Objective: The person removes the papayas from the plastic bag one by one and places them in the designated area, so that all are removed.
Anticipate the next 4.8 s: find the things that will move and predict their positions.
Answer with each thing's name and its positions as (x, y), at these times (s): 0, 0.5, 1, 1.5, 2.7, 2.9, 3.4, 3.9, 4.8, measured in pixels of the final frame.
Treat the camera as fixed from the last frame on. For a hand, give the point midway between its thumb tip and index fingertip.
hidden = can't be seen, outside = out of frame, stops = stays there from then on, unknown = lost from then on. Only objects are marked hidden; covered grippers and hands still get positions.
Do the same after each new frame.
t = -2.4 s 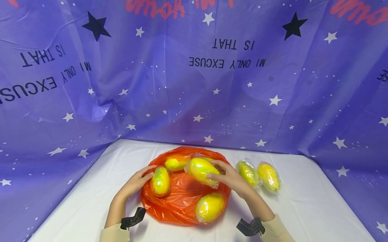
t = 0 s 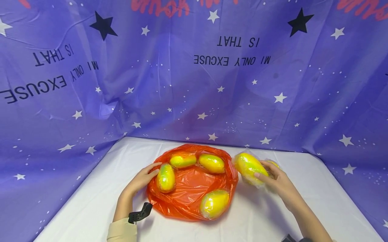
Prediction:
plastic-wrapped yellow papaya: (252, 169) (263, 167) (270, 168) (279, 168) (295, 169) (296, 170) (297, 172) (296, 177) (295, 180)
right hand: (257, 167) (269, 166) (276, 167) (286, 169) (303, 171) (305, 171) (306, 173) (305, 177) (303, 179)

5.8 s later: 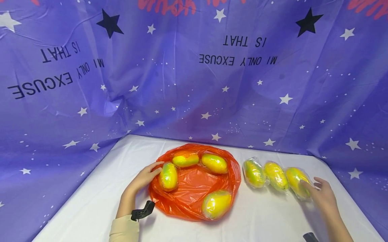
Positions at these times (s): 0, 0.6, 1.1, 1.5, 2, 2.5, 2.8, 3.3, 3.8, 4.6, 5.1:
right hand: (313, 179) (307, 173) (295, 172) (282, 169) (264, 169) (245, 169) (234, 168) (216, 166) (206, 162) (193, 161) (185, 162)

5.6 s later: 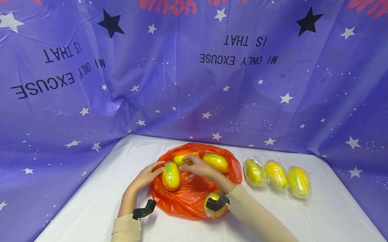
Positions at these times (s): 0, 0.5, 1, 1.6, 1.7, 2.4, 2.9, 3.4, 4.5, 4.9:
plastic-wrapped yellow-green papaya: (171, 176) (171, 176) (171, 177) (172, 177) (172, 177) (175, 178) (180, 171) (194, 164) (221, 166) (232, 169)
right hand: (179, 166) (173, 168) (170, 168) (169, 171) (169, 171) (172, 171) (179, 165) (194, 156) (223, 159) (236, 162)

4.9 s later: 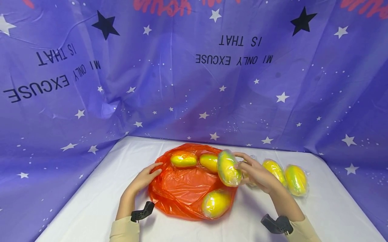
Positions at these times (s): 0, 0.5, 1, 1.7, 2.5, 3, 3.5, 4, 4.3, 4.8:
plastic-wrapped yellow-green papaya: (229, 169) (241, 177) (247, 188) (250, 195) (249, 199) (247, 199) stops
right hand: (233, 161) (246, 170) (251, 178) (252, 185) (253, 191) (251, 191) (251, 189) (252, 189) (257, 187) (260, 179)

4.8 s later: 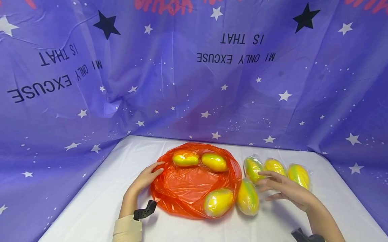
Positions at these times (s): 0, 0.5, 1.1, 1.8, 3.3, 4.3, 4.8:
plastic-wrapped yellow papaya: (219, 202) (219, 202) (219, 202) (219, 202) (218, 202) (212, 183) (215, 176)
right hand: (262, 179) (250, 173) (232, 179) (218, 182) (217, 200) (211, 177) (215, 172)

